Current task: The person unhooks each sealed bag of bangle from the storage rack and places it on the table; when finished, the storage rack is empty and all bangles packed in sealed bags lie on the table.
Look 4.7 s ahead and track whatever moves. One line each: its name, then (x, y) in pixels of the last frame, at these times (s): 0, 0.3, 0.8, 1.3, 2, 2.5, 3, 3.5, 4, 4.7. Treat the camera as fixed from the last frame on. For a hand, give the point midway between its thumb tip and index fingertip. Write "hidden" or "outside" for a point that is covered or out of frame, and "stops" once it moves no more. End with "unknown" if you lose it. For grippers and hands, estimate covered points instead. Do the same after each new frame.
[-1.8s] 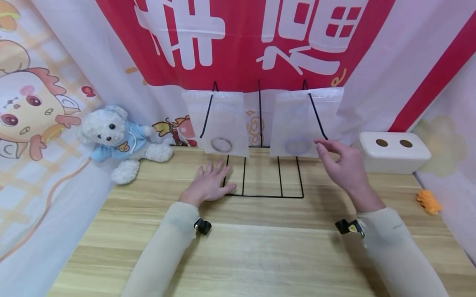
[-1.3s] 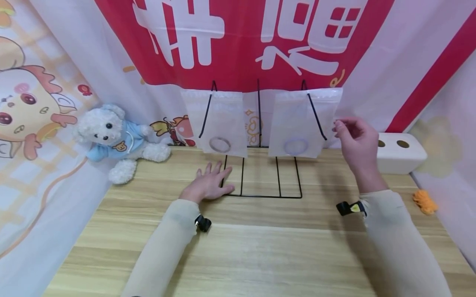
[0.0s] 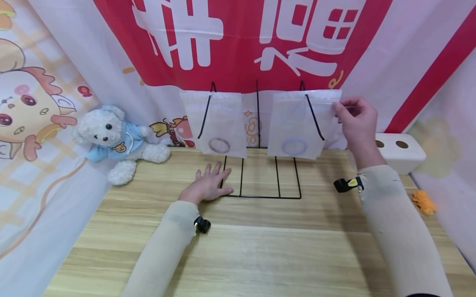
sealed bag with lavender bangle: (301, 125) (302, 125) (304, 125) (306, 129) (308, 134) (310, 141) (313, 148) (316, 158) (319, 165) (328, 174)
right hand: (332, 101) (332, 102) (333, 105) (335, 107) (341, 110) (343, 113) (346, 119) (350, 128) (354, 136) (369, 146)

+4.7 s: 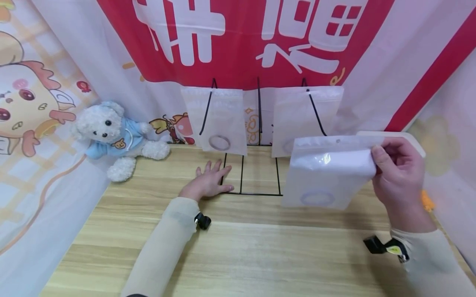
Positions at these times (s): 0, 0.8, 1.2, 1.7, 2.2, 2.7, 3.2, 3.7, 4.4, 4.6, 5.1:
sealed bag with lavender bangle: (329, 172) (357, 204) (358, 202) (359, 216) (363, 224) (363, 230) (369, 231) (375, 231) (375, 231) (375, 230) (370, 229)
right hand: (370, 144) (392, 182) (391, 177) (380, 178) (378, 184) (376, 190) (380, 192) (386, 194) (385, 195) (386, 196) (383, 187)

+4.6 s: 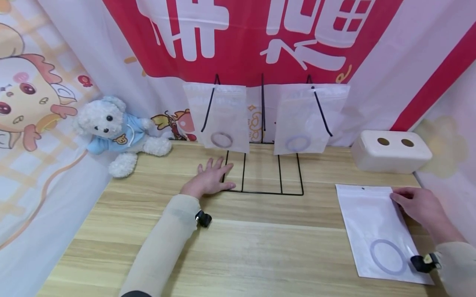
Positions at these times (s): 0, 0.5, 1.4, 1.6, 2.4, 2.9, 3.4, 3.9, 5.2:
sealed bag with lavender bangle: (308, 119) (308, 119) (308, 119) (308, 119) (308, 119) (309, 119) (310, 120) (309, 123) (312, 132)
right hand: (390, 196) (387, 187) (359, 151) (357, 143) (346, 109) (340, 97) (343, 94) (343, 95) (349, 103)

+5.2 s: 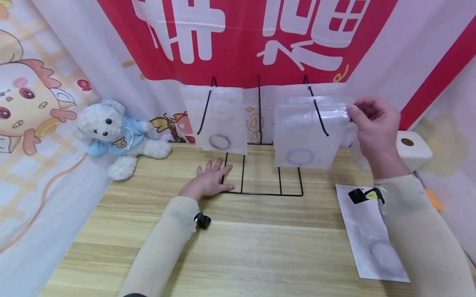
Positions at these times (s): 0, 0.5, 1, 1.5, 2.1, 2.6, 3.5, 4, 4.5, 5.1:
sealed bag with lavender bangle: (310, 133) (312, 140) (314, 145) (315, 150) (317, 159) (321, 168) (318, 194) (314, 201) (315, 217) (316, 224)
right hand: (346, 103) (351, 110) (354, 114) (356, 121) (359, 132) (367, 138) (355, 167) (341, 160) (330, 173) (328, 181)

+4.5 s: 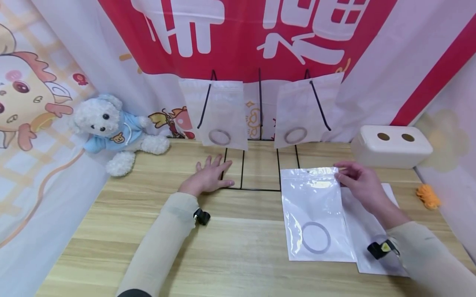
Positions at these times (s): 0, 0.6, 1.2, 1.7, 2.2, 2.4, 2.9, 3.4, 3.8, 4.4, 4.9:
right hand: (330, 169) (328, 178) (327, 179) (328, 175) (327, 159) (329, 149) (332, 123) (339, 88) (335, 76) (336, 78) (338, 82)

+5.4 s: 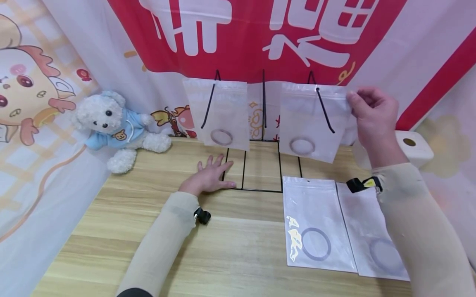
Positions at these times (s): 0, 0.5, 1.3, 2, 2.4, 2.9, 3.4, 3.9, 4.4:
sealed bag with dark purple bangle: (312, 121) (313, 128) (315, 143) (319, 155) (320, 158) (313, 173) (284, 189) (262, 197) (258, 189)
right hand: (347, 89) (350, 97) (358, 113) (365, 125) (368, 131) (358, 142) (325, 166) (296, 171) (286, 160)

